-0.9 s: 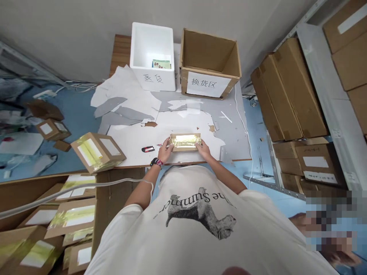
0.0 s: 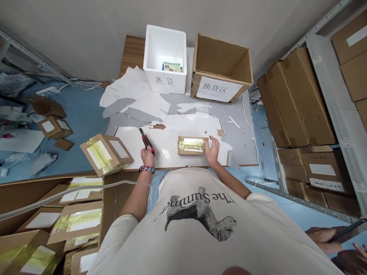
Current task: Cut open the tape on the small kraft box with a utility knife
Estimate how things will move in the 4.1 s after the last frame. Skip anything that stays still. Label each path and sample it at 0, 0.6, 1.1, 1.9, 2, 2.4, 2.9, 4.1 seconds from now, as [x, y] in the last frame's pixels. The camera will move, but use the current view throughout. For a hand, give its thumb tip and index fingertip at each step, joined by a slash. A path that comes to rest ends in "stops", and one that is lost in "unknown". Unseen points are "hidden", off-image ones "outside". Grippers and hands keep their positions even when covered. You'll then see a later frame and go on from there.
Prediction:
red and black utility knife: [146, 141] [214, 136] [211, 137] [190, 144] [189, 144] [195, 144] [207, 147] [207, 148]
left hand: [151, 143]/[151, 147] [180, 146]/[177, 138] stops
right hand: [204, 142]/[206, 137] [208, 140]/[208, 141] [208, 141]/[207, 139] [191, 146]/[190, 144] [192, 146]/[191, 145] [198, 147]/[196, 146] [212, 149]/[210, 147] [211, 152]/[209, 151]

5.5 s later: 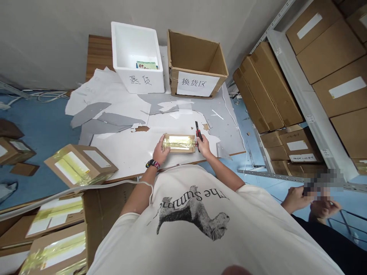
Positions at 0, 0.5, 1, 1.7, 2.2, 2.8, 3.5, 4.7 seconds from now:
red and black utility knife: [198, 133] [198, 133] [198, 143] stops
left hand: [169, 147]/[164, 134] [170, 147]/[163, 135] [169, 147]/[164, 138] [179, 140]/[179, 132] stops
right hand: [197, 137]/[196, 137] [197, 138]/[196, 138] [197, 145]/[198, 141] [180, 140]/[180, 132] [178, 140]/[180, 131] [178, 139]/[179, 131] stops

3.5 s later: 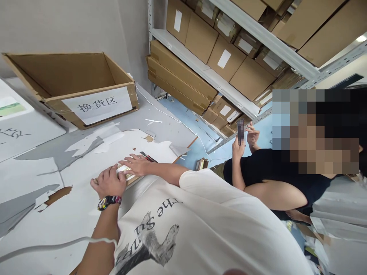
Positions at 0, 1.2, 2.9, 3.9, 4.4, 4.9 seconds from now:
right hand: [122, 173]/[119, 164] [121, 172]/[119, 165] [146, 166]/[139, 162] [188, 199]/[187, 190] unknown

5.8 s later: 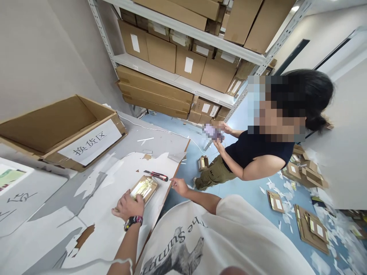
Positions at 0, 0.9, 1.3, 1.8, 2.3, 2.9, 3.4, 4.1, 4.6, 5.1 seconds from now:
right hand: [173, 188]/[169, 183] [178, 185]/[171, 181] [184, 193]/[180, 187] [185, 187]/[184, 190] [178, 187]/[177, 191] [172, 185]/[172, 186] unknown

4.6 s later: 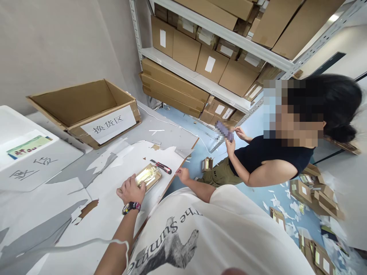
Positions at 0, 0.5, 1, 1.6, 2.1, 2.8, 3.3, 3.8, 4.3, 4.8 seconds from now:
red and black utility knife: [162, 167] [162, 167] [165, 168] [163, 167] [163, 155] [155, 159] [161, 162] [158, 162] [166, 159] [154, 161]
left hand: [142, 182]/[135, 174] [141, 182]/[136, 175] [144, 183]/[139, 175] [153, 192]/[142, 178] [149, 188]/[147, 179] [152, 186]/[148, 179] [151, 187]/[148, 178] [151, 188]/[150, 178] [149, 185]/[147, 178] [147, 178]/[141, 169]
right hand: [176, 175]/[176, 175] [176, 177]/[176, 177] [176, 174]/[174, 176] [167, 172]/[167, 169] [167, 161]/[163, 158] [159, 161]/[155, 161] [163, 163]/[161, 162] [161, 160]/[162, 159] [171, 157]/[170, 157] [155, 168]/[153, 161]

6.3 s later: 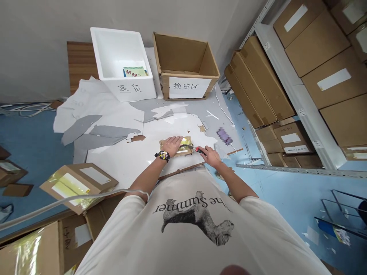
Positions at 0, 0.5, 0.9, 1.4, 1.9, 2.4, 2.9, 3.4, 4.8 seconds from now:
red and black utility knife: [198, 150] [193, 143] [204, 143] [190, 141] [199, 139] [201, 146] [200, 146] [169, 144] [156, 153]
left hand: [181, 143]/[183, 137] [180, 144]/[183, 138] [181, 144]/[183, 137] [169, 149]/[168, 143] [184, 152]/[185, 149] [188, 153]/[186, 148] [187, 151]/[186, 145] [170, 146]/[168, 140] [154, 157]/[157, 150]
right hand: [200, 153]/[198, 146] [197, 147]/[193, 140] [207, 146]/[204, 140] [191, 147]/[189, 139] [202, 144]/[198, 140] [204, 146]/[204, 149] [201, 148]/[203, 150] [177, 153]/[171, 153] [172, 144]/[167, 140]

